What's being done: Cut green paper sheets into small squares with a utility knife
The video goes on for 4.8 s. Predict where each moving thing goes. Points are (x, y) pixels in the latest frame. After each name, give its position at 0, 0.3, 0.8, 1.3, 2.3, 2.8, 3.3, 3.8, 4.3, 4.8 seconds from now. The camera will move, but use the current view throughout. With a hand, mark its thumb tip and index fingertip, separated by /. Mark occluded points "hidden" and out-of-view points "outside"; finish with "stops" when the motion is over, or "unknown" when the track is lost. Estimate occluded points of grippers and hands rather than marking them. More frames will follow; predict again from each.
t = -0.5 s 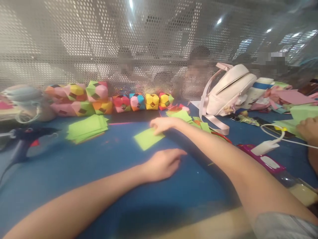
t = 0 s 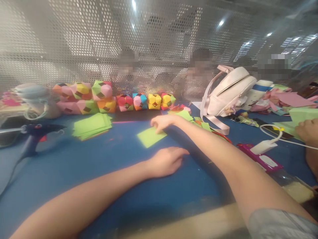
green paper sheet: (151, 137) (151, 137) (146, 139) (150, 127) (174, 135) (181, 128) (181, 146) (183, 147) (181, 151) (179, 151)
left hand: (180, 160)/(189, 156) (180, 161)/(189, 157) (181, 162)/(189, 159) (167, 134)/(173, 130) (168, 138)/(163, 128) (170, 138)/(165, 126) (164, 138)/(165, 135) (161, 141)/(163, 144) stops
right hand: (157, 135)/(151, 129) (157, 135)/(155, 133) (148, 144)/(144, 130) (158, 134)/(151, 132) (174, 135)/(168, 127) (176, 131)/(177, 125) (179, 136)/(177, 134) (176, 136)/(177, 138) (181, 147)/(180, 153) (181, 150)/(176, 154)

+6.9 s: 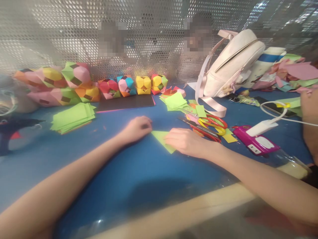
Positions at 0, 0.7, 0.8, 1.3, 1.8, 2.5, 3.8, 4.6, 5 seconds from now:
green paper sheet: (163, 140) (162, 139) (160, 136) (161, 136) (170, 140) (173, 141) (170, 140) (168, 126) (169, 135)
left hand: (150, 129)/(150, 132) (150, 128)/(151, 129) (150, 128)/(152, 129) (149, 126)/(154, 126) (164, 142)/(159, 142) (164, 142)/(159, 142) (159, 138)/(160, 132) (160, 130)/(162, 121) (158, 142)/(160, 145)
right hand: (170, 141)/(166, 147) (172, 146)/(168, 149) (171, 148)/(166, 149) (171, 149)/(163, 148) (183, 140)/(175, 146) (190, 134)/(186, 138) (180, 129)/(173, 127) (178, 125)/(175, 129) (177, 142)/(180, 144)

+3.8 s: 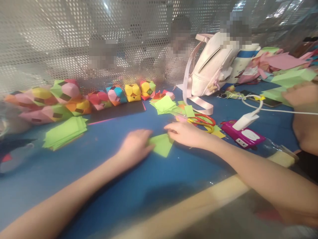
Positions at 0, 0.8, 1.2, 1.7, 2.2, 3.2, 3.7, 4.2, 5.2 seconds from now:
green paper sheet: (162, 144) (155, 132) (160, 140) (160, 138) (160, 138) (160, 139) (156, 142) (158, 139) (162, 137)
left hand: (151, 143)/(152, 137) (148, 137)/(149, 128) (150, 148)/(152, 151) (151, 145)/(146, 151) (150, 144)/(143, 151) (150, 145)/(145, 148) (150, 145)/(154, 147) (152, 147)/(153, 147) (145, 144)/(142, 150)
right hand: (170, 132)/(164, 131) (164, 130)/(162, 134) (167, 145)/(171, 147) (167, 140)/(173, 146) (168, 139)/(176, 142) (169, 140)/(175, 144) (166, 140)/(162, 143) (165, 142)/(158, 147) (180, 139)/(175, 147)

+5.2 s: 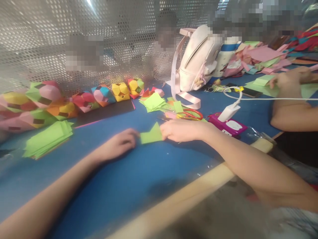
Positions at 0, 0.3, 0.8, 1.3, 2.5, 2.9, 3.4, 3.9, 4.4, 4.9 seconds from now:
green paper sheet: (151, 135) (149, 133) (148, 135) (148, 134) (153, 135) (140, 122) (134, 121) (131, 125) (134, 126) (134, 127)
utility knife: hidden hidden hidden hidden (168, 120) (161, 116) (155, 119) (153, 122) (153, 126) (155, 128)
left hand: (134, 143)/(132, 150) (139, 137)/(138, 142) (140, 141)/(138, 144) (140, 142)/(137, 145) (149, 148)/(147, 146) (132, 134)/(131, 135) (128, 130)/(128, 134) (127, 131)/(128, 129) (126, 130)/(132, 127) (129, 130)/(133, 133)
right hand: (169, 135)/(165, 144) (166, 134)/(159, 143) (166, 134)/(158, 142) (165, 133)/(158, 141) (174, 127)/(171, 124) (164, 121)/(165, 121) (157, 123)/(153, 120) (157, 125)/(153, 124) (157, 128)/(152, 126) (159, 129)/(152, 129)

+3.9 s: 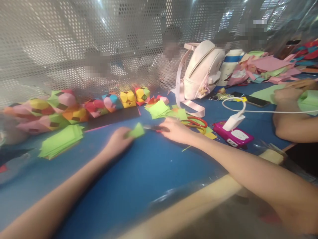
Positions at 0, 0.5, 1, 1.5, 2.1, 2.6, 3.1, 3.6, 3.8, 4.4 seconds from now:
utility knife: (158, 129) (158, 132) (159, 134) (160, 136) (161, 137) (159, 140) (157, 141) (159, 140) (159, 139) (159, 137)
left hand: (133, 136)/(134, 134) (132, 135)/(138, 132) (135, 136)/(139, 139) (135, 139)/(143, 137) stops
right hand: (162, 131)/(158, 130) (162, 134)/(157, 133) (163, 136)/(157, 136) (164, 138)/(158, 137) (162, 139)/(158, 140) (160, 143)/(154, 143) (159, 145)/(153, 146) (161, 143)/(155, 144) (162, 142)/(156, 143) (162, 139)/(156, 139)

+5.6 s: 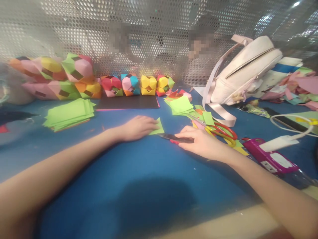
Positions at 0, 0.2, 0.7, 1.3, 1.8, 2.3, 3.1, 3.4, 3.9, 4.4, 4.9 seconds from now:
utility knife: (176, 138) (175, 139) (173, 140) (173, 140) (174, 140) (172, 141) (167, 141) (165, 141) (166, 142) (165, 142) (159, 143)
right hand: (179, 143)/(171, 141) (178, 143)/(169, 141) (176, 144)/(167, 142) (176, 145)/(167, 142) (176, 144)/(168, 141) (174, 145)/(165, 141) (169, 145)/(161, 142) (167, 146)/(160, 143) (168, 146)/(159, 142) (168, 147)/(159, 144) (163, 148)/(154, 148)

